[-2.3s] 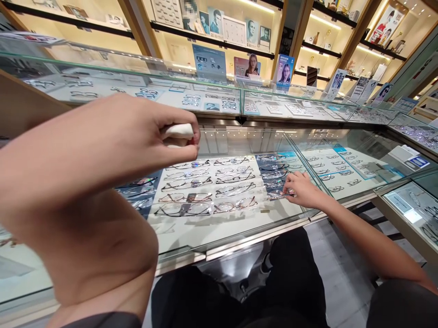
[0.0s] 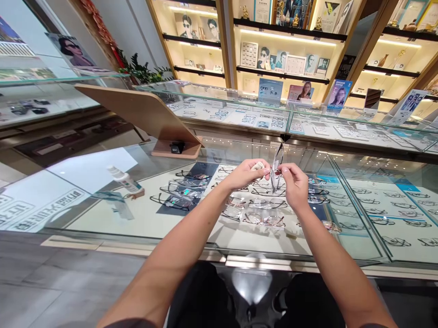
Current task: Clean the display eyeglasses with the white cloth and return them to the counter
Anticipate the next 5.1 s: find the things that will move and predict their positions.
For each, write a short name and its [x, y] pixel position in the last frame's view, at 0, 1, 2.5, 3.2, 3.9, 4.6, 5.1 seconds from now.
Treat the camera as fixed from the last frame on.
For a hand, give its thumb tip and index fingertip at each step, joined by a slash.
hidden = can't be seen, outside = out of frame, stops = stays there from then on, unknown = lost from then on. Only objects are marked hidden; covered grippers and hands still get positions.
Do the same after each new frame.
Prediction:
dark thin-framed eyeglasses: [276, 168] [273, 170] [273, 169] [273, 163] [307, 158] [303, 155] [289, 161]
white cleaning cloth: [257, 167] [258, 168] [256, 166] [249, 159] [122, 169] hidden hidden
small white spray bottle: [124, 179] [124, 179] [124, 179] [124, 179] [119, 167] [116, 159] [245, 143]
left hand: [273, 170]/[267, 174] [270, 175]/[265, 174] [272, 169]/[268, 171] [267, 160]/[258, 162] [108, 164]/[106, 154] [155, 155]/[142, 161] [260, 143]/[247, 143]
right hand: [282, 166]/[276, 172] [275, 169]/[278, 171] [274, 170]/[277, 174] [287, 160]/[289, 163] [307, 153]/[308, 152] [305, 153]/[306, 152] [287, 160]/[291, 163]

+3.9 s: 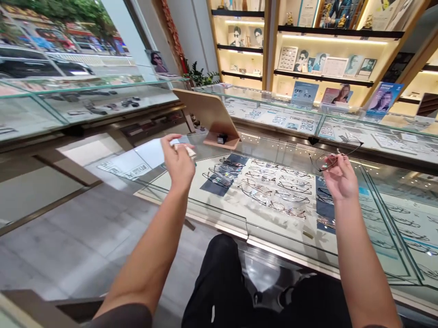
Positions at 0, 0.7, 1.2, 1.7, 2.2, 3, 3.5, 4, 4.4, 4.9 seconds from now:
dark thin-framed eyeglasses: [335, 161] [332, 158] [317, 162] [307, 165] [302, 170] [305, 167] [307, 166] [311, 165] [311, 164] [311, 162]
small white spray bottle: [188, 149] [184, 143] [280, 140] [283, 158] [282, 162] [293, 171] [300, 174] [230, 135] [191, 152] [196, 154]
left hand: [181, 146]/[180, 138] [206, 143]/[197, 147] [292, 142]/[278, 141] [288, 167]/[280, 167] [277, 141]/[274, 175] [299, 164]/[282, 184] [303, 175]/[282, 188] [234, 143]/[229, 142] [204, 155]/[192, 156] [198, 154]/[184, 151]
right hand: [337, 156]/[338, 156] [335, 156]/[336, 156] [315, 160]/[318, 165] [305, 165]/[307, 170] [299, 169]/[300, 174] [305, 166]/[306, 172] [307, 166]/[310, 171] [311, 164]/[314, 168] stops

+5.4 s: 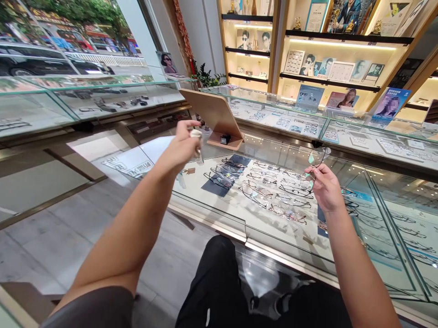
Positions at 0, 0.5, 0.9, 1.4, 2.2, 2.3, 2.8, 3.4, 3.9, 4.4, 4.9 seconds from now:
dark thin-framed eyeglasses: [314, 164] [320, 166] [321, 167] [309, 169] [309, 170] [308, 170] [308, 171] [310, 173] [297, 168] [298, 175] [292, 182]
white cleaning cloth: hidden [295, 168] [302, 178] [300, 187] [296, 182] [300, 183] [303, 184] [302, 185] [290, 167] [295, 170] [289, 172]
right hand: [313, 168]/[316, 172] [319, 166]/[321, 171] [315, 166]/[318, 171] [309, 170]/[310, 175] [304, 172]/[303, 172] [306, 172]/[304, 174] [308, 170]/[309, 176] [311, 169]/[312, 175] [305, 174]/[305, 179] [297, 177]/[298, 182] [287, 185]/[287, 185]

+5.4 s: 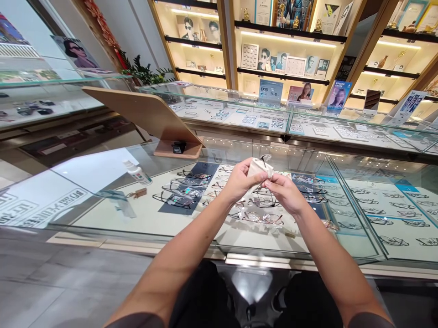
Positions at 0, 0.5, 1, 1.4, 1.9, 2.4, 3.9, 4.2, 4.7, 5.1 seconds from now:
dark thin-framed eyeglasses: [265, 180] [261, 174] [271, 164] [275, 176] [279, 154] [283, 98] [293, 93] stops
white cleaning cloth: [259, 169] [255, 167] [242, 163] [245, 158] [250, 150] [218, 100] [232, 108] [235, 113] stops
left hand: [271, 178]/[263, 170] [252, 152]/[255, 163] [264, 163]/[249, 168] [277, 187]/[269, 159] [276, 164]/[262, 133] [275, 116]/[236, 63] [280, 113]/[252, 69] [284, 114]/[252, 72] [283, 113]/[253, 72] [284, 114]/[250, 69]
right hand: [262, 182]/[262, 183] [264, 180]/[266, 183] [281, 168]/[281, 174] [280, 179]/[282, 186] [287, 151]/[286, 156] [302, 141]/[327, 92] [314, 117]/[331, 85] [313, 117]/[331, 85] [314, 117]/[330, 90] [313, 119]/[329, 91]

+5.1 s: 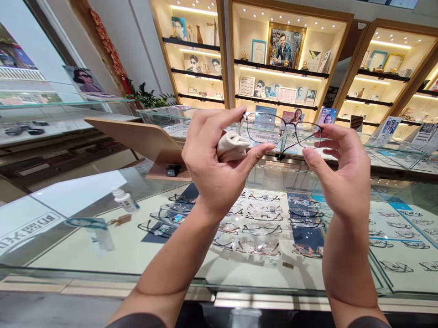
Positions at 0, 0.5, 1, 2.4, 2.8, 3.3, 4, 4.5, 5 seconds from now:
dark thin-framed eyeglasses: [284, 129] [280, 128] [285, 127] [283, 122] [283, 123] [279, 122] [278, 122] [279, 125] [284, 131]
white cleaning cloth: [233, 146] [229, 142] [227, 134] [228, 137] [234, 139] [231, 140] [231, 139] [233, 139] [235, 148]
left hand: [277, 149]/[246, 111] [274, 140]/[250, 108] [263, 140]/[251, 110] [268, 145]/[245, 102] [268, 147]/[245, 99] [266, 146]/[233, 98] [264, 141]/[235, 100] [265, 144]/[238, 100] [267, 156]/[234, 105]
right hand: [303, 149]/[316, 125] [304, 149]/[311, 128] [305, 147]/[323, 117] [307, 146]/[323, 120] [303, 153]/[328, 118] [303, 149]/[324, 113] [326, 139]/[321, 122] [331, 138]/[323, 126] [334, 134]/[323, 126]

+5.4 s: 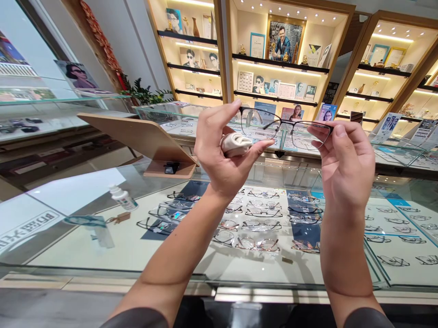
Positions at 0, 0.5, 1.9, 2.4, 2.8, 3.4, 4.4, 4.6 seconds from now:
dark thin-framed eyeglasses: [285, 128] [285, 129] [283, 130] [280, 129] [282, 129] [268, 165] [308, 209] [306, 225]
white cleaning cloth: [235, 144] [237, 145] [235, 138] [233, 139] [234, 135] [261, 145] [221, 205] [219, 212]
left hand: [266, 159]/[236, 103] [274, 152]/[240, 105] [270, 147]/[243, 107] [270, 140]/[242, 106] [264, 135]/[246, 108] [267, 142]/[271, 161] [229, 240]/[228, 209] [233, 258]/[214, 230]
right hand: [334, 127]/[320, 124] [331, 127]/[321, 124] [326, 126]/[316, 121] [321, 128]/[311, 121] [328, 128]/[311, 122] [274, 163]/[264, 148] [306, 215]/[312, 216] [310, 233]/[314, 231]

